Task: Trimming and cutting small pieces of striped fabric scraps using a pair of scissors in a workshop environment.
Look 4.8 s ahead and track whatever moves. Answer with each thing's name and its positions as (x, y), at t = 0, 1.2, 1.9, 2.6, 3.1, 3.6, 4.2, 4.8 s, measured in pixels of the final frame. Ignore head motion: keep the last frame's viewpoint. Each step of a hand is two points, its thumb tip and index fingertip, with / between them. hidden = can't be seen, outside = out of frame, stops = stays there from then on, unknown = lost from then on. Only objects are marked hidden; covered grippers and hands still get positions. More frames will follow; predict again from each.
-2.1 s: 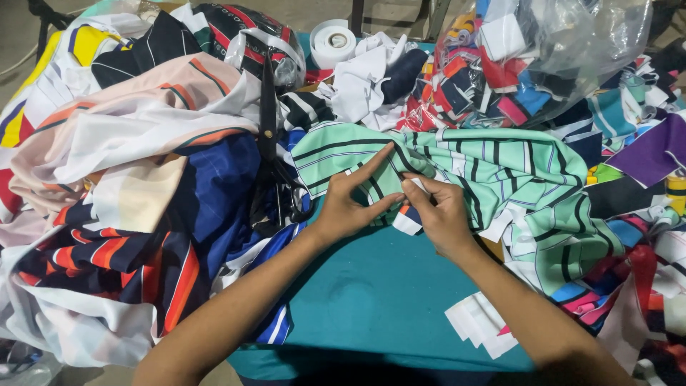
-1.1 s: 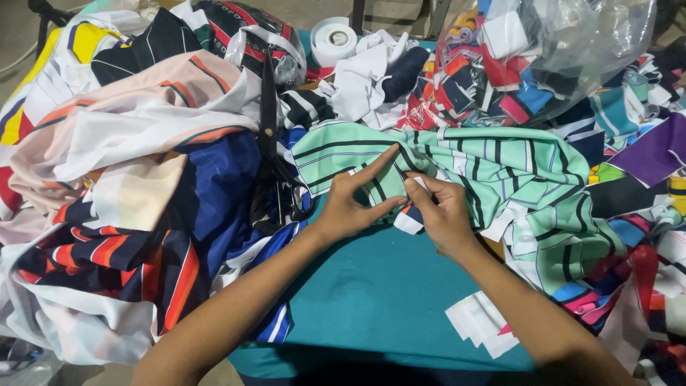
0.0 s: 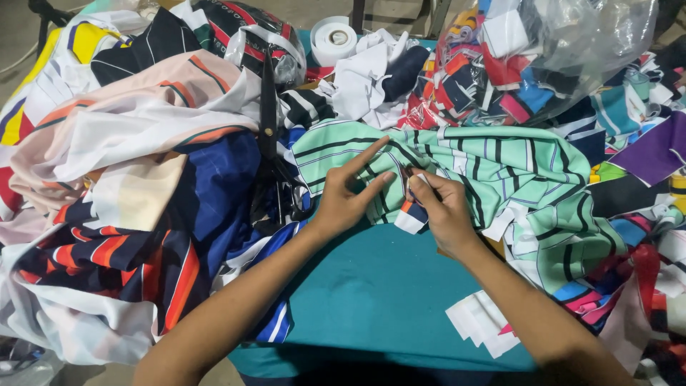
left hand: (395, 178)/(388, 130) (399, 187)/(390, 137) (395, 182)/(380, 131) (396, 185)/(381, 133) (398, 186)/(385, 134) (399, 189)/(387, 137) stops
right hand: (414, 177)/(405, 191) (405, 177)/(401, 203) (405, 180)/(399, 195) (406, 179)/(398, 191) (407, 177)/(400, 196) (408, 179)/(404, 204) stops

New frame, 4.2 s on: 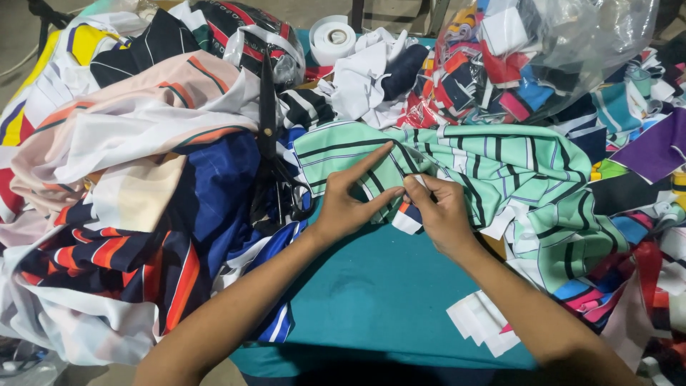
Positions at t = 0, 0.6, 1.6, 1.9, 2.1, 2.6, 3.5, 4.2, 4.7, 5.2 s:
fabric-wrapped thread snips: (417, 186) (418, 185) (419, 185) (420, 185) (419, 184) (419, 185) (430, 176) (437, 176) (433, 178) (427, 180)
left hand: (401, 191)/(391, 138) (403, 192)/(394, 139) (407, 196)/(399, 139) (408, 198)/(400, 140) (407, 200)/(398, 142) (407, 202)/(398, 141) (376, 162)/(374, 138) (377, 159)/(372, 132) (372, 155)/(365, 126) (377, 161)/(366, 131)
right hand: (406, 177)/(405, 205) (408, 179)/(407, 206) (410, 178)/(412, 208) (409, 177)/(413, 208) (411, 177)/(416, 208) (406, 174)/(408, 205) (413, 179)/(406, 150) (415, 170)/(413, 156) (417, 175)/(413, 156) (415, 174)/(404, 173)

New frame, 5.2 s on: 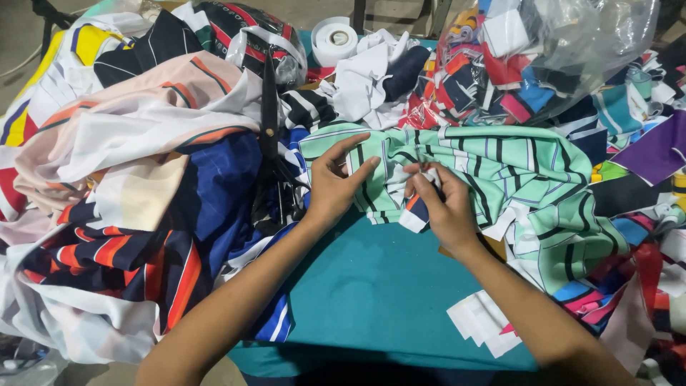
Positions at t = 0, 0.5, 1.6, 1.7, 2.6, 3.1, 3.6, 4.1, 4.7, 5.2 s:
fabric-wrapped thread snips: (428, 180) (419, 182) (443, 169) (443, 169) (456, 163) (449, 166) (425, 182) stops
left hand: (379, 161)/(368, 131) (376, 170)/(360, 131) (399, 179)/(397, 137) (382, 162)/(354, 113) (355, 147)/(299, 112) (382, 169)/(370, 122) (391, 177)/(396, 169) (390, 173)/(388, 150) (392, 179)/(385, 143) (392, 183)/(383, 160)
right hand: (416, 174)/(405, 174) (414, 176)/(404, 173) (419, 165)/(428, 178) (418, 164)/(428, 179) (437, 159)/(439, 172) (423, 158)/(428, 173) (393, 186)/(407, 196) (388, 196)/(400, 190) (410, 185)/(403, 175) (417, 183)/(414, 192)

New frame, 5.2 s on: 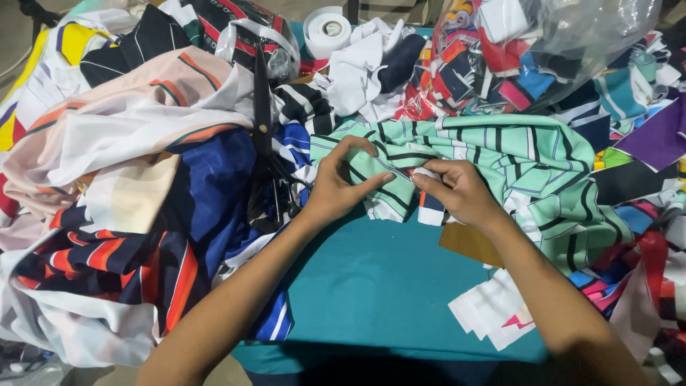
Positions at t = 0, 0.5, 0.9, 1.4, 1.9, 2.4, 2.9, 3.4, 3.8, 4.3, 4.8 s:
left hand: (388, 176)/(378, 152) (387, 175)/(387, 149) (388, 175)/(387, 143) (387, 173)/(385, 141) (385, 169)/(379, 136) (389, 178)/(386, 143) stops

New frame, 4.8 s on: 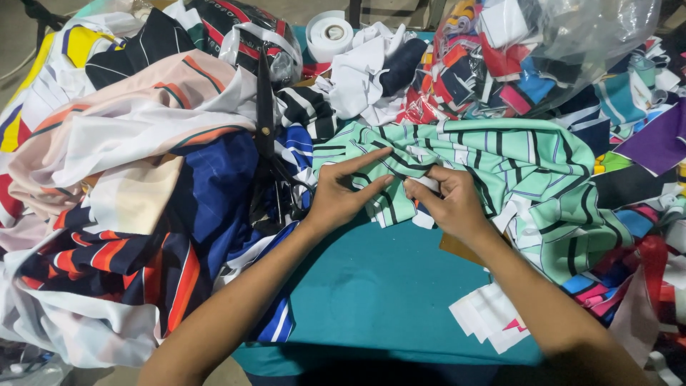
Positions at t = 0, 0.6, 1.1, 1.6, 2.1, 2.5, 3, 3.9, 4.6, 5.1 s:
left hand: (392, 180)/(388, 146) (391, 180)/(388, 145) (393, 182)/(389, 147) (393, 183)/(390, 148) (394, 184)/(391, 148) (396, 185)/(393, 149) (397, 187)/(395, 150) (397, 190)/(396, 150) (400, 195)/(401, 151) (402, 196)/(403, 150)

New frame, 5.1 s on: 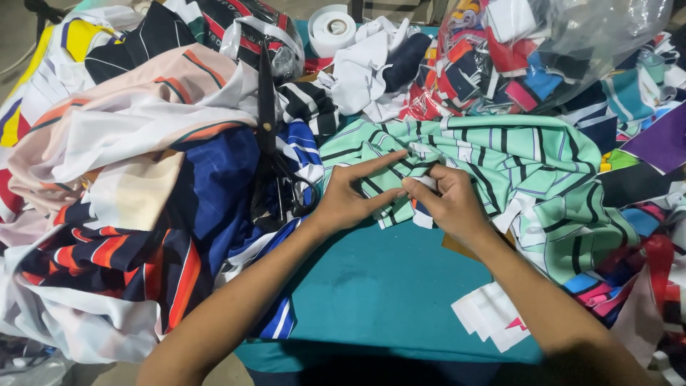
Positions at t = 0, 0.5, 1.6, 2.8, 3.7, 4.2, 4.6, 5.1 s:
left hand: (405, 193)/(407, 146) (404, 192)/(404, 137) (404, 196)/(406, 140) (376, 152)/(384, 130) (372, 148)/(371, 125) (391, 164)/(396, 147) (385, 165)/(394, 156) (387, 163)/(383, 140)
right hand: (406, 183)/(408, 194) (408, 184)/(410, 193) (407, 187)/(413, 198) (411, 193)/(413, 154) (412, 181)/(400, 172) (413, 183)/(402, 176) (412, 185)/(402, 180) (413, 181)/(401, 170)

